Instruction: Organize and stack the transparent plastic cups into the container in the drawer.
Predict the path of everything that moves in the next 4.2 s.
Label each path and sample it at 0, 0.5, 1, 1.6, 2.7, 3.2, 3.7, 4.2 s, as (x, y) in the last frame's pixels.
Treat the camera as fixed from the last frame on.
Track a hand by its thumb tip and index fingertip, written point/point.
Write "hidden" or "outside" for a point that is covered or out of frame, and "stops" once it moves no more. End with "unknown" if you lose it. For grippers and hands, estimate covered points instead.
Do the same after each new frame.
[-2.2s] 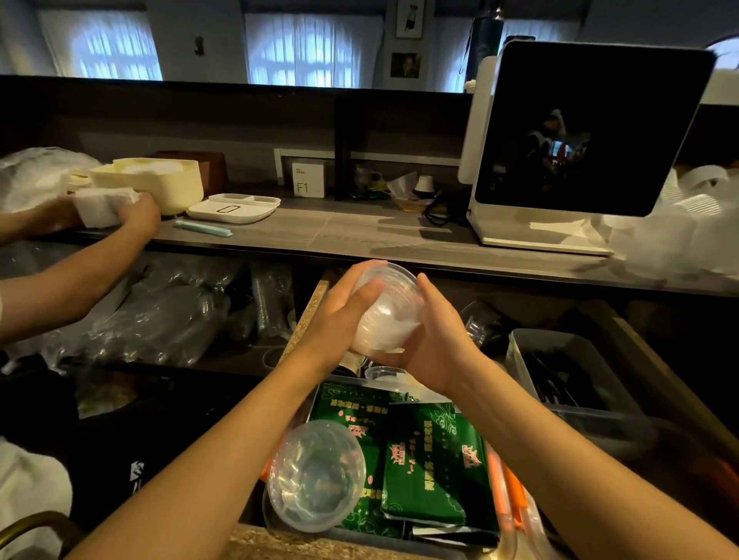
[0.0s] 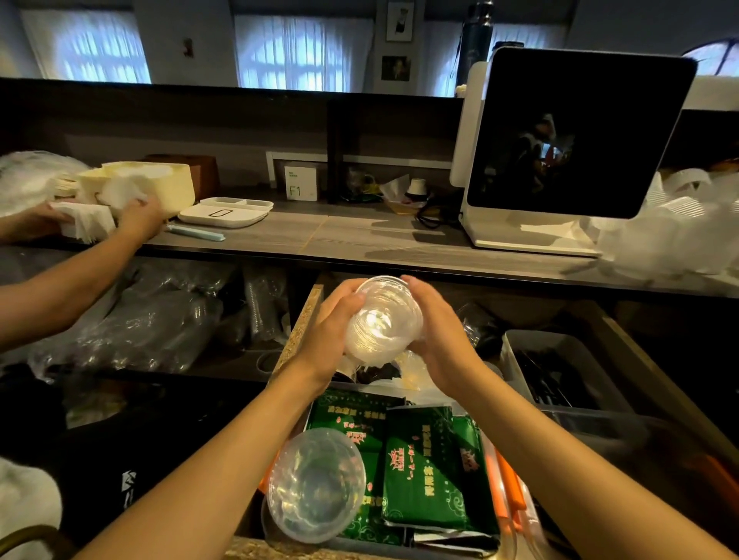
stack of clear plastic cups: (382, 318) (394, 318) (358, 307) (369, 319) (397, 321) (435, 315) (568, 403) (551, 482)
clear plastic cup: hidden hidden (434, 325) (446, 295) hidden hidden hidden hidden
right hand: (405, 280)/(391, 283) (417, 280)/(385, 296) (422, 327)/(438, 340) (462, 301)/(455, 308) (411, 291)/(386, 302) (466, 279)/(433, 297) (637, 355)/(585, 380) (606, 432)/(585, 473)

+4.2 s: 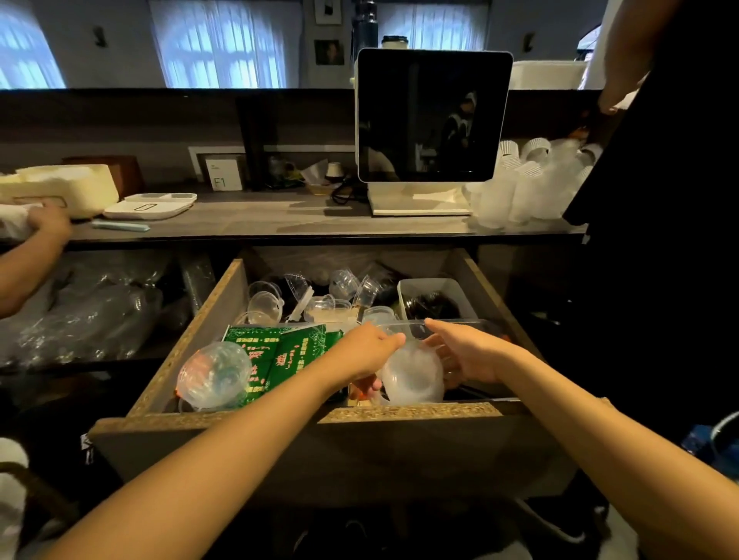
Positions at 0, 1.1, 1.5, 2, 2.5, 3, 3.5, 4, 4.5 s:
stack of clear plastic cups: (412, 373) (398, 362) stops
stack of clear plastic cups: hidden (339, 280) (329, 276) (291, 255) (290, 247) (284, 252) (272, 255) (282, 263) (290, 260)
left hand: (402, 333)/(390, 362) (284, 238)/(298, 249) (288, 255)/(298, 261) (283, 238)/(298, 232) (285, 240)/(294, 239) (281, 235)/(293, 233) (262, 240)/(275, 237) (280, 244)/(283, 242) (287, 244)/(302, 241)
right hand: (422, 322)/(417, 354) (343, 275)/(354, 259) (329, 270)/(334, 277) (290, 255)/(288, 256) (305, 236)/(296, 237) (288, 256)/(285, 258) (317, 288)/(330, 295) (325, 243)/(321, 248) (297, 254)/(286, 260)

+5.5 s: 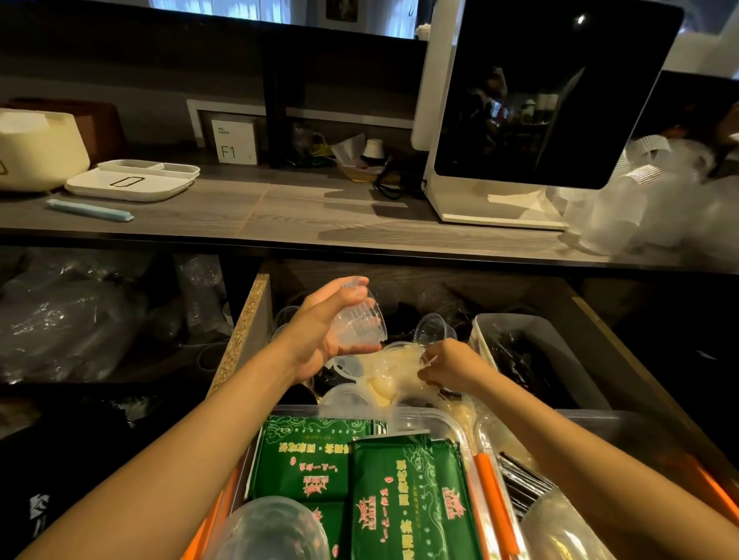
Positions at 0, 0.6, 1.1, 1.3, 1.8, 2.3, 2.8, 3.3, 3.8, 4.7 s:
stack of clear plastic cups: (358, 320) (372, 314) (386, 321) (397, 323) (398, 324) (382, 317) (357, 309) (372, 320) (384, 328) (314, 325)
clear plastic cup: (434, 335) (407, 304) hidden hidden hidden hidden hidden hidden hidden hidden
clear plastic cup: hidden hidden hidden hidden hidden hidden (437, 329) (393, 299) hidden hidden
left hand: (365, 297)/(373, 286) (388, 311)/(389, 279) (396, 328)/(405, 279) (397, 321)/(407, 274) (392, 309)/(405, 301) (376, 301)/(386, 303) (347, 287)/(354, 289) (359, 281)/(379, 299) (377, 297)/(395, 299) (289, 291)/(298, 305)
right hand: (420, 372)/(425, 368) (422, 302)/(407, 310) (408, 292)/(384, 286) (416, 288)/(394, 286) (416, 285)/(389, 302) (427, 284)/(400, 309) (453, 322)/(450, 328) (396, 297)/(394, 275) (399, 281)/(376, 288) (343, 315)/(359, 285)

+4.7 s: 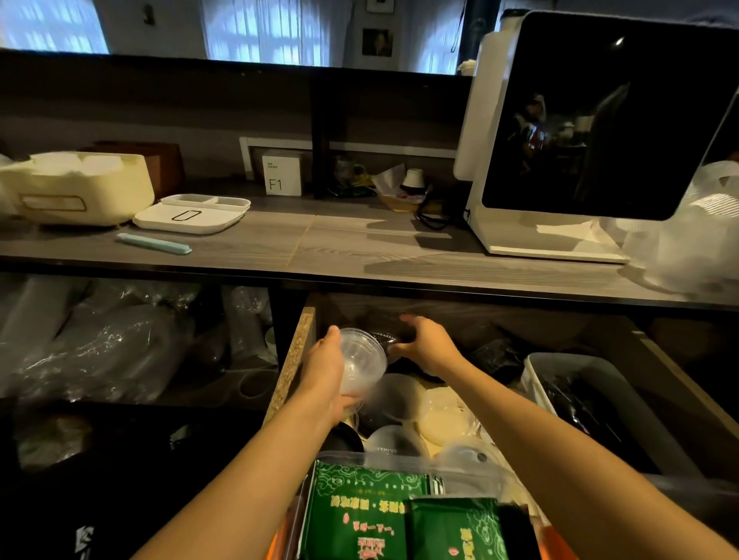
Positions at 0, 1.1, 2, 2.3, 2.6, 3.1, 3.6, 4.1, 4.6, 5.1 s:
stack of clear plastic cups: (359, 361) (397, 371) (402, 365) (412, 370) (428, 376) (432, 370) (433, 370) (436, 384) stops
clear plastic cup: (387, 339) (419, 330) (455, 350) (447, 357) hidden hidden hidden hidden hidden hidden
left hand: (336, 326)/(343, 340) (404, 339)/(409, 359) (396, 340)/(399, 336) (407, 333)/(414, 338) (439, 349)/(439, 349) (440, 353)/(444, 344) (414, 334)/(440, 352) (422, 349)/(442, 364) stops
right hand: (387, 350)/(402, 318) (431, 351)/(435, 342) (467, 350)/(451, 346) (463, 357)/(444, 356) (444, 361)/(435, 356) (459, 332)/(424, 349) (521, 341)/(502, 363) (521, 446)/(519, 440) (521, 449)/(524, 441) (525, 361)/(523, 346)

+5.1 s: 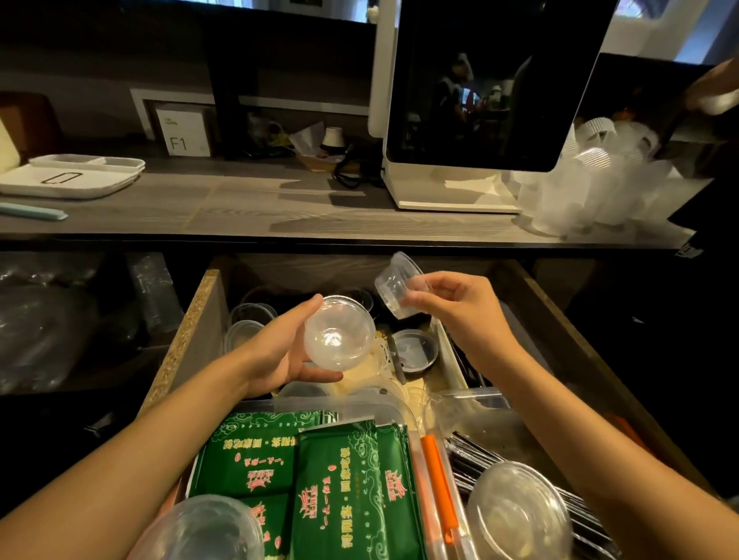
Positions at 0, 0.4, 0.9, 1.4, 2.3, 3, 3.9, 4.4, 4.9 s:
stack of clear plastic cups: (338, 334) (337, 334) (333, 333) (342, 325) (331, 324) (336, 329) (326, 309) (245, 304) (136, 286)
clear plastic cup: (401, 285) (350, 318) hidden hidden hidden hidden hidden hidden hidden
left hand: (321, 298)/(345, 313) (321, 289)/(356, 317) (327, 303)/(351, 320) (337, 306)/(359, 299) (315, 291)/(339, 301) (321, 293)/(340, 309) (315, 287)/(335, 287) (248, 268)/(274, 275) (133, 252)/(162, 262)
right hand: (405, 297)/(403, 285) (350, 341)/(338, 333) (352, 328)/(336, 319) (366, 290)/(341, 297) (409, 337)/(414, 346) (418, 307)/(419, 319) (361, 284)/(363, 258) (276, 254)/(264, 281) (261, 304)/(272, 301)

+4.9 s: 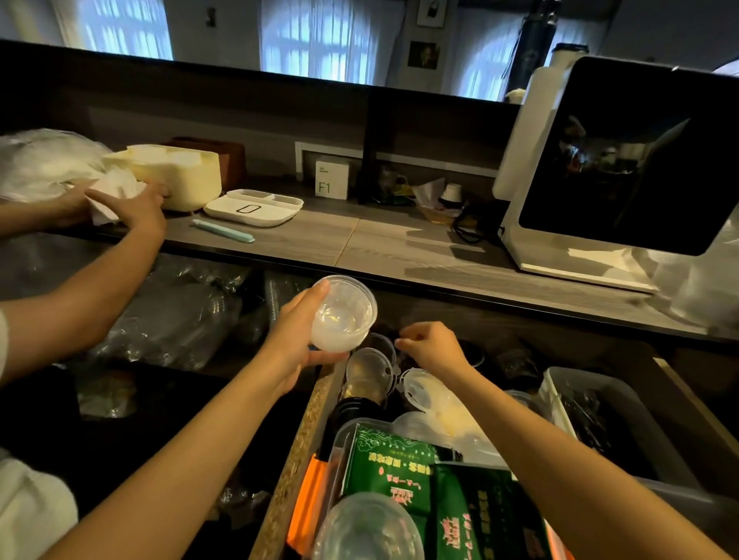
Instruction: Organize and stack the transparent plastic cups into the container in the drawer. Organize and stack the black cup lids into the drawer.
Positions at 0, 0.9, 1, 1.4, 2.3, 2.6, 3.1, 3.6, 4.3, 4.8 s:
stack of clear plastic cups: (342, 314) (363, 320) (372, 326) (446, 348) (708, 464) (721, 508) (671, 505) outside stops
clear plastic cup: hidden (439, 301) (453, 295) (492, 337) hidden hidden hidden hidden hidden hidden
left hand: (326, 283)/(338, 292) (350, 284)/(362, 296) (360, 288)/(372, 302) (460, 292)/(447, 317) outside outside (716, 488)/(672, 485) (725, 417)/(717, 454) (493, 304)/(499, 331) (446, 320)/(463, 339)
right hand: (394, 340)/(400, 338) (464, 293)/(453, 303) (483, 287)/(471, 283) (521, 327)/(505, 301) outside outside outside outside (536, 358)/(540, 338) (501, 369)/(502, 351)

